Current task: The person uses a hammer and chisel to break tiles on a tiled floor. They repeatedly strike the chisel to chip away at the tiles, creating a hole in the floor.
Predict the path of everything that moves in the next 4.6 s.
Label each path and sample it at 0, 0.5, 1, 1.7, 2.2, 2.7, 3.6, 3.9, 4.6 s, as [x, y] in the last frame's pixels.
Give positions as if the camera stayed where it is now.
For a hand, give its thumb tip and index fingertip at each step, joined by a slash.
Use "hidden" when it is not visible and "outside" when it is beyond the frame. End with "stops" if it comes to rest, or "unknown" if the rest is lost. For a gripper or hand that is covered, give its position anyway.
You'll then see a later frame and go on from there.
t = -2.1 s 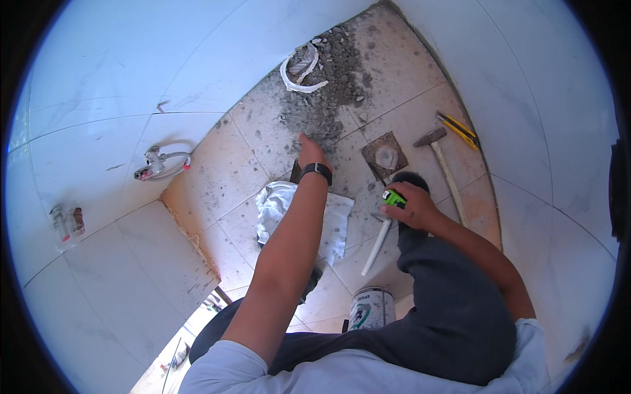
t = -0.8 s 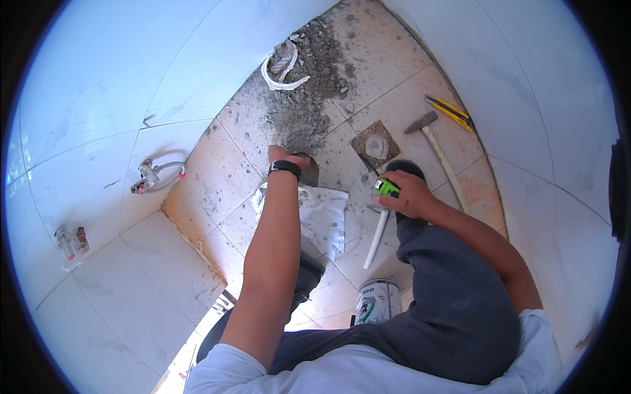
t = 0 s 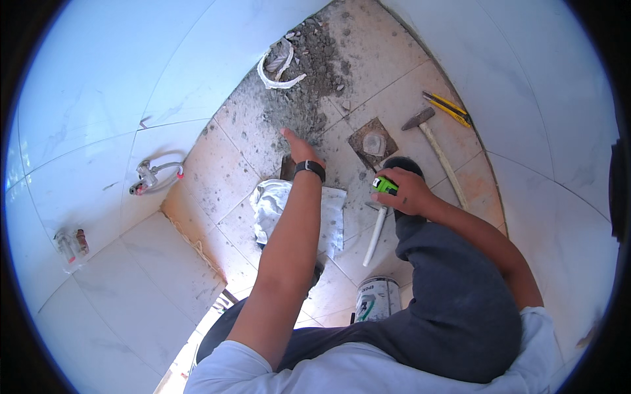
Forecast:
green tape measure: [385, 185] [386, 181] [335, 176] [325, 200] [365, 223] [365, 213] [357, 211] [359, 150] hidden
left hand: [279, 130]/[296, 144] [230, 112]/[256, 111] [251, 173]/[245, 143] [316, 204]/[329, 196] [257, 178]/[273, 180] [255, 195]/[266, 196] [261, 218]/[263, 216] [254, 206]/[257, 203] [248, 208]/[249, 204]
right hand: [375, 199]/[380, 177] [375, 193]/[380, 172] [330, 204]/[335, 166] [302, 223]/[309, 183] [341, 215]/[355, 213] [339, 192]/[353, 213] [329, 197]/[354, 201] [348, 162]/[359, 141] [274, 198]/[276, 186]

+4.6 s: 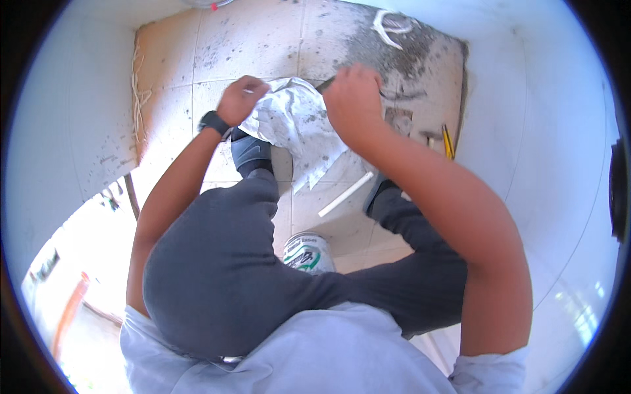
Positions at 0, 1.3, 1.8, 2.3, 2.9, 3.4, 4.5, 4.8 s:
left hand: [266, 88]/[260, 86] [329, 138]/[271, 98] [307, 121]/[258, 78] [299, 120]/[255, 76] [282, 92]/[240, 64] [309, 95]/[274, 41] [385, 99]/[403, 15] [423, 115]/[392, 19]
right hand: [343, 97]/[347, 90] [326, 80]/[323, 70] [334, 80]/[329, 69] [328, 84]/[328, 72] [334, 85]/[329, 73] [398, 65]/[397, 50] [481, 208]/[484, 169] [476, 198]/[475, 156]

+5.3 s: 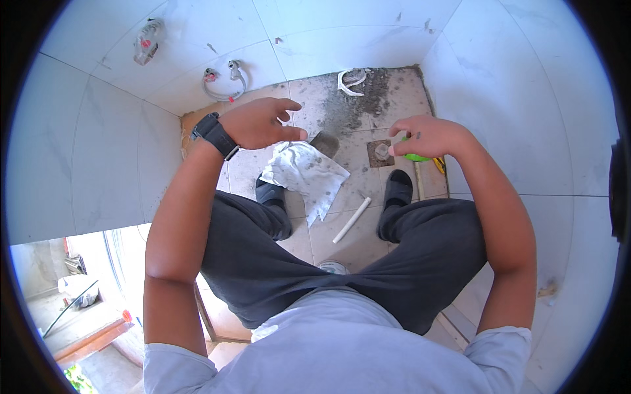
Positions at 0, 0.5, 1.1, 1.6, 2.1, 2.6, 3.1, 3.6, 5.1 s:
green tape measure: [415, 155] [410, 151] [412, 148] [413, 149] [446, 128] [427, 190] [414, 221] stops
hammer with pale wooden handle: [419, 180] [419, 180] [419, 180] [419, 180] [419, 180] [419, 180] [417, 172] [422, 168] [346, 134]
chisel with white pipe handle: [352, 220] [352, 220] [352, 220] [352, 220] [352, 220] [352, 220] [359, 216] [310, 137] [315, 151]
left hand: [305, 135]/[294, 107] [286, 119]/[280, 93] [269, 84]/[267, 76] [277, 117]/[269, 101] [286, 109]/[280, 93] [349, 213]/[332, 202] [351, 228]/[345, 229] [302, 141]/[295, 146] [310, 154]/[301, 163]
right hand: [393, 153]/[397, 135] [387, 148]/[393, 131] [388, 146]/[393, 130] [389, 146]/[393, 130] [421, 113]/[425, 108] [412, 225]/[420, 221] [417, 204]/[427, 201] [427, 192]/[433, 197] [353, 157]/[363, 165]

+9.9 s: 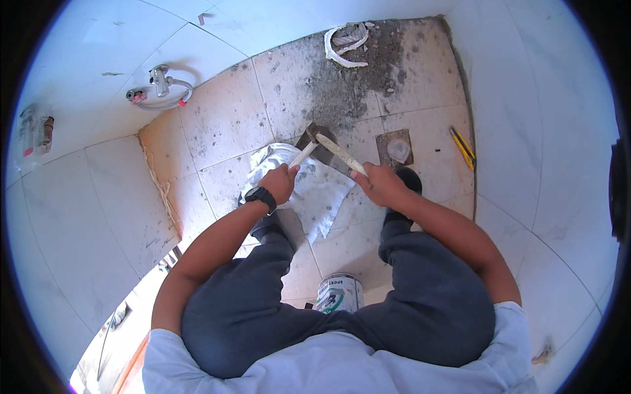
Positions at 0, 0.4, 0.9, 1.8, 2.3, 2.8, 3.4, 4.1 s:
hammer with pale wooden handle: [341, 155] [335, 150] [336, 141] [343, 160] [347, 150] [350, 147] [346, 158] [352, 143]
right hand: [351, 173]/[366, 176] [346, 171]/[361, 173] [346, 165]/[360, 171] [356, 175]/[368, 175] [356, 171]/[370, 178] [362, 174]/[375, 181] [355, 178]/[370, 185] [364, 169]/[376, 179]

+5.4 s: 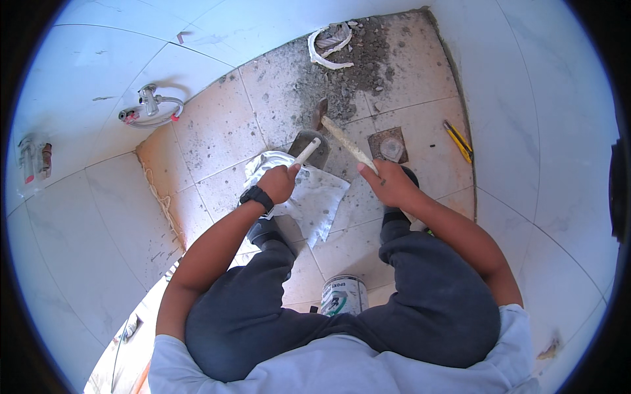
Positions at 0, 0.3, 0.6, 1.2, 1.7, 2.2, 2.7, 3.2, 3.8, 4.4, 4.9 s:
hammer with pale wooden handle: [349, 145] [345, 145] [343, 148] [337, 157] [346, 151] [344, 156] [348, 169] [347, 155] [343, 161] [347, 150] [347, 152]
chisel with white pipe handle: [302, 157] [303, 164] [302, 164] [300, 164] [302, 164] [303, 169] [301, 171] [303, 166] [300, 164] [297, 150] [300, 173]
left hand: [297, 164]/[285, 184] [297, 171]/[287, 187] [298, 172]/[288, 189] [299, 168]/[286, 184] [298, 169]/[285, 186] [298, 177]/[287, 191] [298, 177]/[285, 190] [298, 173]/[284, 186] [298, 168]/[281, 182] [295, 157]/[279, 175] [293, 181]/[280, 195]
right hand: [359, 167]/[374, 179] [357, 168]/[373, 179] [356, 175]/[372, 183] [351, 177]/[367, 184] [357, 172]/[373, 182] [359, 180]/[375, 187] [359, 184]/[375, 188] [360, 180]/[373, 187] [353, 179]/[370, 185] [357, 172]/[373, 183] [361, 176]/[377, 182]

